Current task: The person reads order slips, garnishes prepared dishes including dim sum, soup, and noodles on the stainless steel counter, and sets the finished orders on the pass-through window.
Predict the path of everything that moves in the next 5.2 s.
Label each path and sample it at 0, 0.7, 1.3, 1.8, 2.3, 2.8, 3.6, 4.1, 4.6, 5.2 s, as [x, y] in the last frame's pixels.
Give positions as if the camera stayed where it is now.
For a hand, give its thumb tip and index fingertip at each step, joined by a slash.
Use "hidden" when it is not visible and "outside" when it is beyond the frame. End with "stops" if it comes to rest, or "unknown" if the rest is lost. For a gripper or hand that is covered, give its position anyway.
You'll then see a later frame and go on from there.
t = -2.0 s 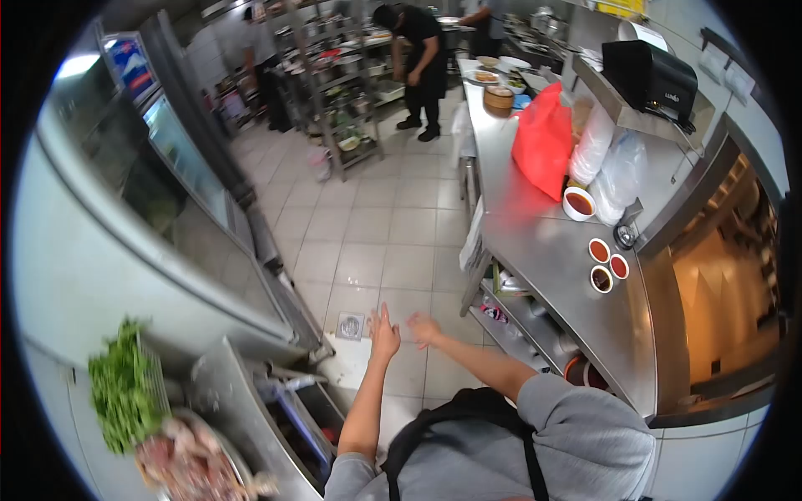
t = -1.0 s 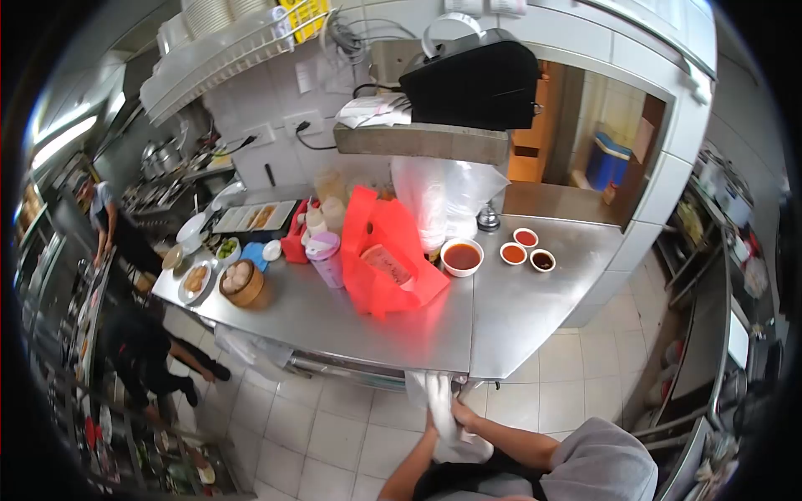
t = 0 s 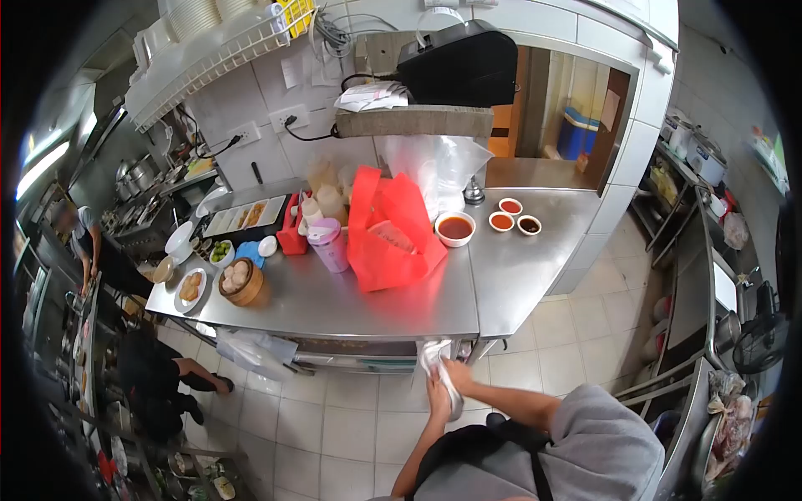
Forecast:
long white order slip: [439, 20] [402, 12] [362, 7] outside [515, 9] [556, 42] [495, 299] [463, 360] [426, 336] [385, 223]
left hand: [436, 366]/[435, 363] [414, 385]/[404, 386] [413, 386]/[395, 393] [424, 389]/[414, 398] [394, 315]/[374, 329] [572, 193]/[543, 177] [477, 286]/[472, 288] [421, 370]/[421, 373] [334, 429]/[357, 427] [441, 473]/[440, 475]
right hand: [439, 373]/[442, 368] outside [374, 31]/[360, 27] outside [525, 3]/outside [567, 32]/[562, 21] [511, 278]/[495, 281] [465, 350]/[447, 358] [434, 331]/[411, 327] [421, 221]/[397, 195]

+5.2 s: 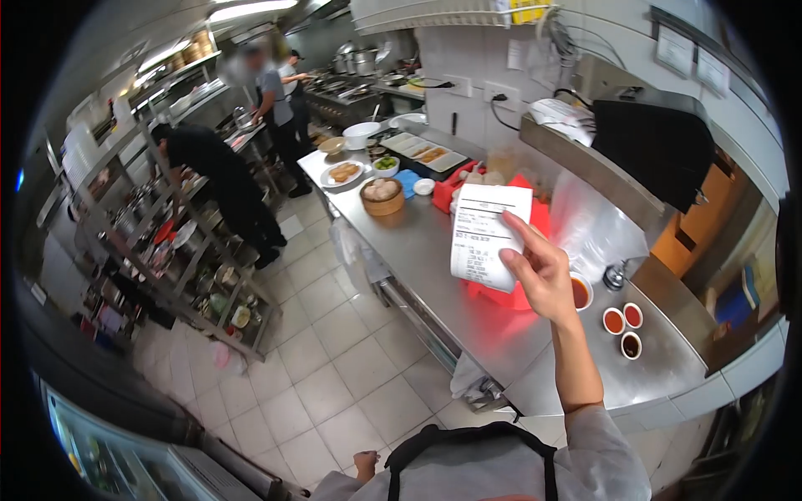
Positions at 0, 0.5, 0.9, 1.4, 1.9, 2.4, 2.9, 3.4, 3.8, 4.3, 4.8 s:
long white order slip: [489, 235] [513, 217] [513, 218] [520, 218] [522, 224] [509, 223] [513, 221] [515, 222] [516, 222] [519, 219] [552, 225]
left hand: [374, 451]/[371, 452] [380, 434]/[369, 429] [378, 450]/[365, 446] [377, 443]/[361, 439] [381, 442]/[364, 439] [381, 442]/[366, 441] [381, 437]/[366, 437] stops
right hand: [508, 256]/[505, 219] [530, 233]/[531, 189] [532, 235]/[530, 189] [538, 237]/[535, 190] [539, 236]/[539, 192] [527, 234]/[521, 189] [530, 230]/[525, 186] [530, 230]/[525, 187] [534, 231]/[527, 186] [536, 232]/[532, 187] [576, 256]/[574, 199]

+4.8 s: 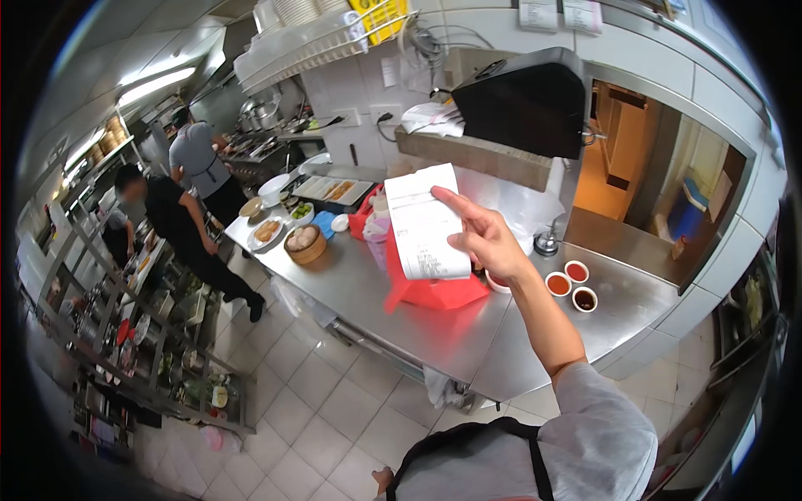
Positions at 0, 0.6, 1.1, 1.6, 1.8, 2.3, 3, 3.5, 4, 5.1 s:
long white order slip: [427, 223] [636, 53] [628, 37] hidden hidden hidden hidden hidden hidden hidden
left hand: [387, 465]/[375, 469] [404, 446]/[396, 452] [414, 441]/[401, 446] [399, 452]/[381, 454] [399, 462]/[382, 464] [369, 434]/[368, 432] [273, 310]/[275, 309] [260, 278]/[262, 279] [284, 271]/[283, 272] [243, 282]/[240, 286]
right hand: [461, 242]/[442, 191] [648, 59]/[642, 36] [637, 30]/[629, 13] [656, 36]/[651, 14] [697, 93]/[700, 81] [330, 346]/[321, 320] [315, 247]/[323, 242] [314, 235]/[320, 233] [314, 234]/[322, 238] [308, 236]/[310, 245]

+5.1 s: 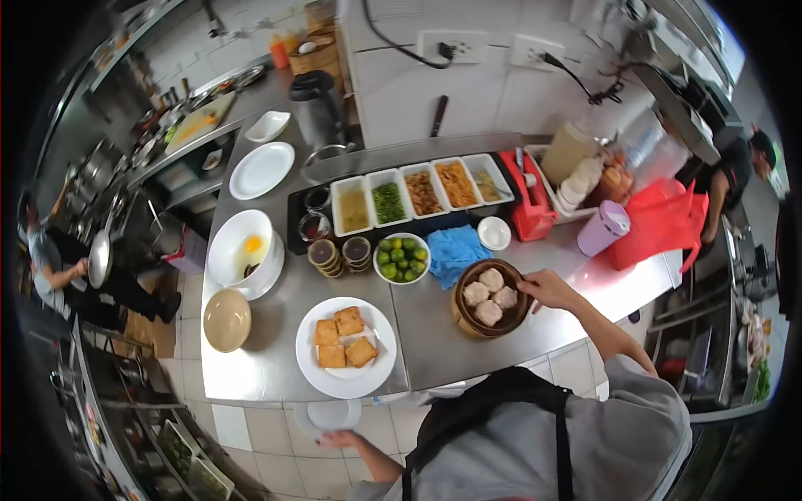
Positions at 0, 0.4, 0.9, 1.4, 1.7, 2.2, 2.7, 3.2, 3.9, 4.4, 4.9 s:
bamboo steamer of dumplings: [490, 298] [517, 291] [519, 302] [485, 321] [479, 314] [500, 301] [511, 300] [515, 305] [517, 291] [515, 299] [539, 311]
round white plate: [328, 411] [370, 470] [537, 297] [516, 319] [497, 319] [509, 306] [515, 310] [516, 311] [521, 297] [533, 302] [548, 312]
small translucent squeeze bottle: [574, 190] [574, 190] [574, 190] [572, 189] [565, 189] [585, 224] [589, 231] [567, 236] [596, 218] [573, 183] [569, 192]
left hand: [320, 432]/[313, 438] outside/[324, 495] [483, 335]/[485, 313] [463, 352]/[464, 334] [449, 346]/[451, 329] [462, 330]/[469, 313] [470, 331]/[477, 315] [471, 332]/[478, 317] [475, 317]/[481, 303] [481, 320]/[490, 302] [499, 320]/[508, 309]
right hand: [520, 284]/[523, 293] [546, 272]/[550, 279] [561, 269]/[558, 271] [564, 195]/[592, 189] [559, 199]/[579, 179] [584, 250]/[578, 252] [591, 265]/[581, 269] [572, 269]/[563, 274] [590, 241]/[589, 223] [569, 188]/[588, 179] [584, 292]/[566, 307]

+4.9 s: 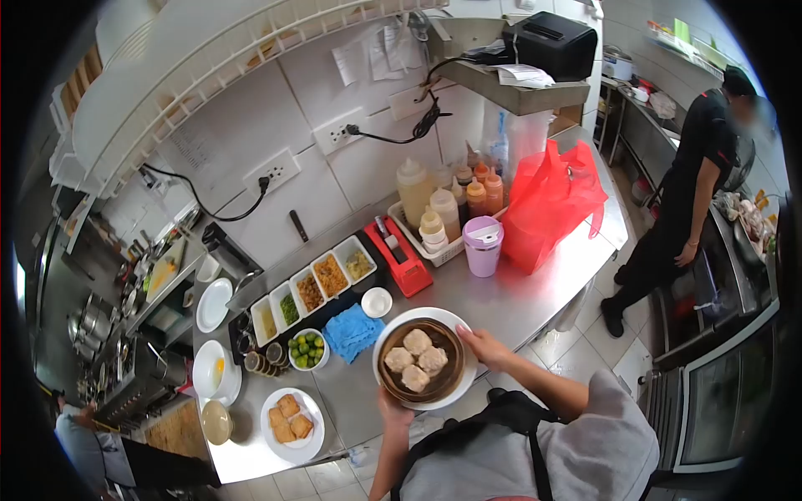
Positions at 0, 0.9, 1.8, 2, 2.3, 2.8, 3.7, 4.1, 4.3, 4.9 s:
bamboo steamer of dumplings: [419, 359] [593, 319] [600, 200] [594, 196] stops
round white plate: [425, 358] [587, 321] [601, 209] [596, 206] hidden hidden [589, 206] stops
white plate of fried squares: [292, 425] [292, 425] [292, 425] [292, 425] [292, 425] [291, 423] [571, 310] [638, 212] [625, 173] [546, 132]
left hand: [383, 378]/[396, 365] [538, 319]/[542, 321] [502, 326]/[513, 332] [422, 408]/[431, 401] [351, 456]/[349, 455] [299, 449]/[297, 453] [535, 329]/[528, 321] [606, 240]/[606, 240] [601, 252]/[605, 252] [594, 249]/[589, 247]
right hand: [460, 326]/[455, 344] [617, 318]/[610, 316] [619, 208]/[616, 210] [614, 209]/[610, 213] [630, 223]/[629, 221] [542, 328]/[537, 322] [609, 303]/[600, 301] [665, 226]/[659, 225] [648, 186]/[644, 185] [561, 136]/[558, 135]

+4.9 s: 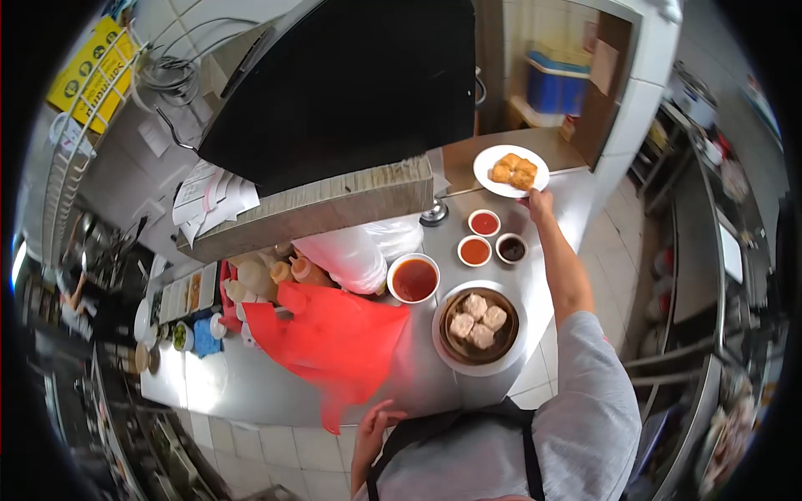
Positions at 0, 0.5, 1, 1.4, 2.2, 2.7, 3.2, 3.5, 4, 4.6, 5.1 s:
short pink-edged order slip: hidden hidden hidden outside outside outside outside hidden [295, 413] [288, 400] [274, 415]
left hand: [383, 412]/[391, 402] [399, 414]/[403, 406] [386, 421]/[388, 413] [377, 424]/[381, 415] [446, 380]/[429, 345] [440, 393]/[442, 367] [372, 439]/[371, 424] [370, 437]/[371, 423] [294, 441]/[282, 433] [305, 418]/[285, 410] [292, 430]/[270, 424]
right hand: [529, 187]/[530, 182] [450, 205]/[447, 194] [532, 202]/[526, 204] [553, 205]/[550, 193] [522, 375]/[526, 344] [598, 273]/[597, 267] outside unknown

